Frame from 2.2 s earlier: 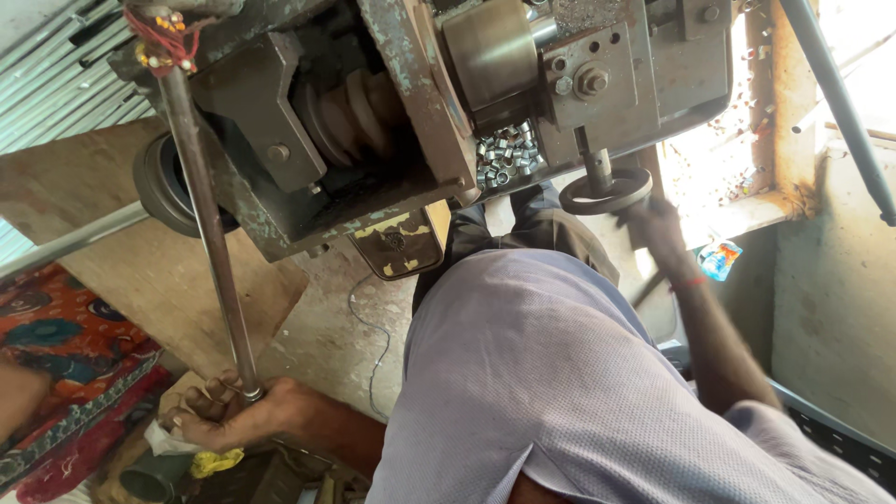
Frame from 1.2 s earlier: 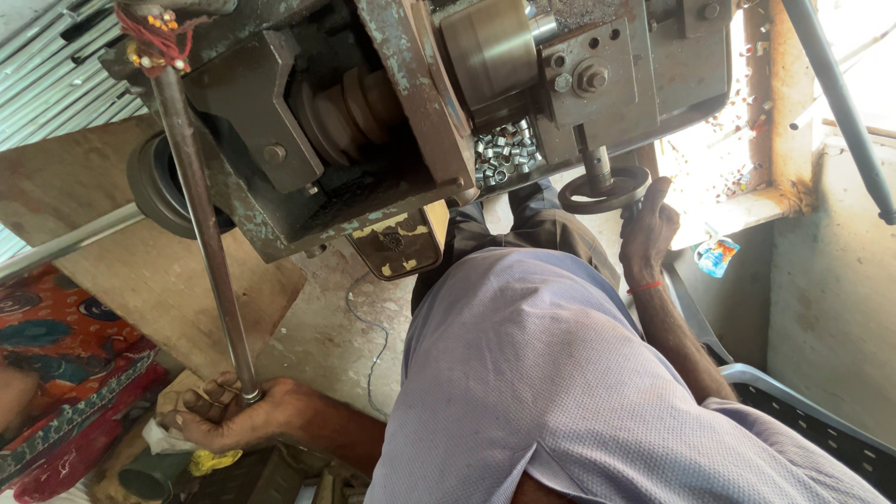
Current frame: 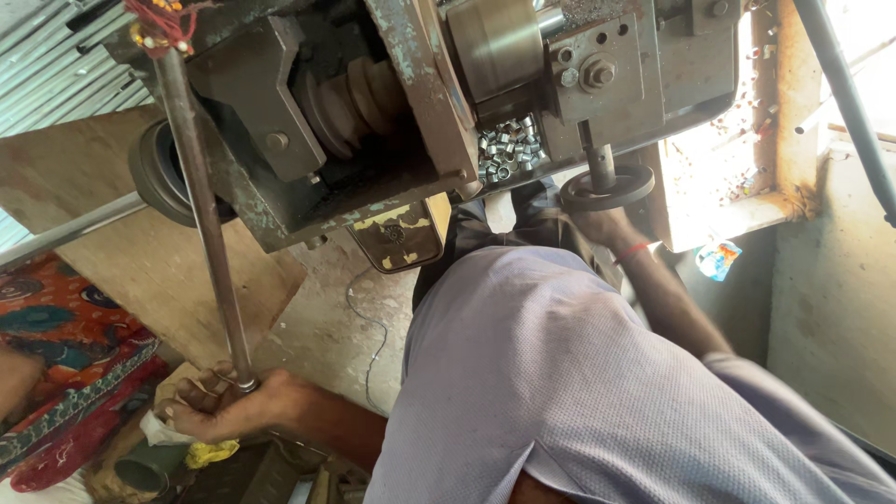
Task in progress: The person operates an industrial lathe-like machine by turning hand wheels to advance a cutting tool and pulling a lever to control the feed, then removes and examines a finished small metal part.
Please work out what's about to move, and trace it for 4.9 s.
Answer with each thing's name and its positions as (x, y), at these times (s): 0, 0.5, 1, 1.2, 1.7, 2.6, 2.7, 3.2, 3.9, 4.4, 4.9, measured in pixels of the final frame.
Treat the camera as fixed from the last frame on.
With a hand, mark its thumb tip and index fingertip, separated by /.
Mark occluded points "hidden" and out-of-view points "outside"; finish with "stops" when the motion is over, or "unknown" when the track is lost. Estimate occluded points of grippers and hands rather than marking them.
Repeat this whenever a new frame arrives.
left hand: (178, 413)/(175, 396) (179, 410)/(167, 401) (179, 411)/(176, 392) (180, 410)/(168, 390) (178, 412)/(174, 396) (177, 412)/(167, 395) (178, 411)/(170, 395) (180, 411)/(163, 395) (185, 419)/(171, 397) (210, 413)/(189, 393) (181, 412)/(179, 393)
right hand: (565, 199)/(566, 196) (576, 197)/(574, 197) (670, 180)/(622, 212) (680, 174)/(632, 212) (597, 189)/(594, 186) (610, 189)/(601, 179) (600, 188)/(594, 180) (664, 178)/(622, 208) (596, 190)/(597, 192) (576, 190)/(574, 177) (609, 189)/(605, 181)

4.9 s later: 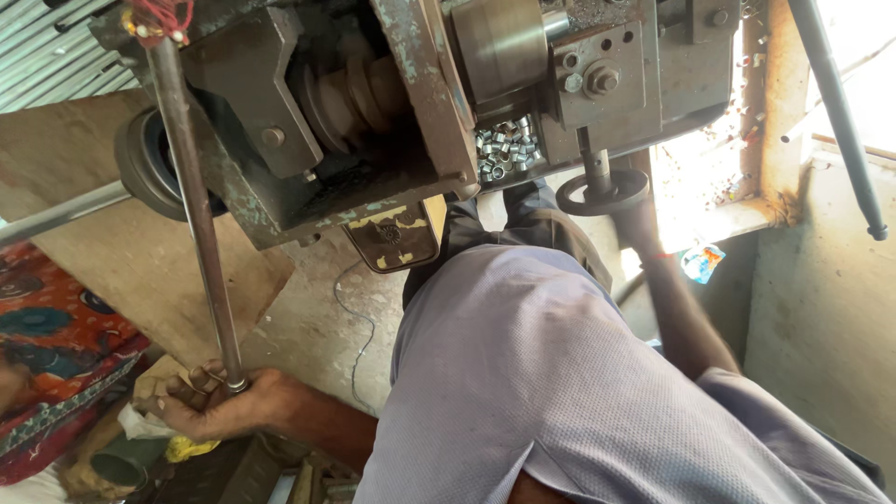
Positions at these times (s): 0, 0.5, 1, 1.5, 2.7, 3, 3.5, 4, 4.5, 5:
left hand: (163, 409)/(162, 389) (171, 411)/(154, 392) (175, 414)/(154, 390) (176, 415)/(158, 396) (175, 410)/(166, 391) (183, 416)/(169, 392) (186, 407)/(164, 394) (211, 392)/(179, 389) (173, 408)/(159, 388) (174, 413)/(157, 391)
right hand: (601, 192)/(598, 184) (662, 187)/(616, 214) (643, 187)/(611, 217) (593, 206)/(585, 208) (650, 188)/(610, 212) (662, 182)/(618, 215) (566, 193)/(572, 196) (573, 193)/(574, 185) (602, 193)/(594, 185) (655, 188)/(609, 207)

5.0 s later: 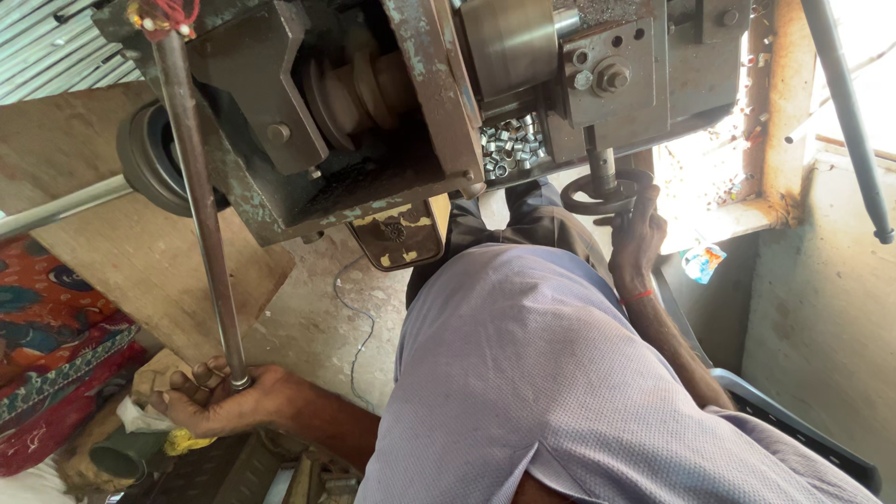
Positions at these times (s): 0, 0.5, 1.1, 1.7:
right hand: (659, 188)/(612, 206) (687, 180)/(637, 212) (601, 212)/(592, 218) (583, 214)/(573, 209)

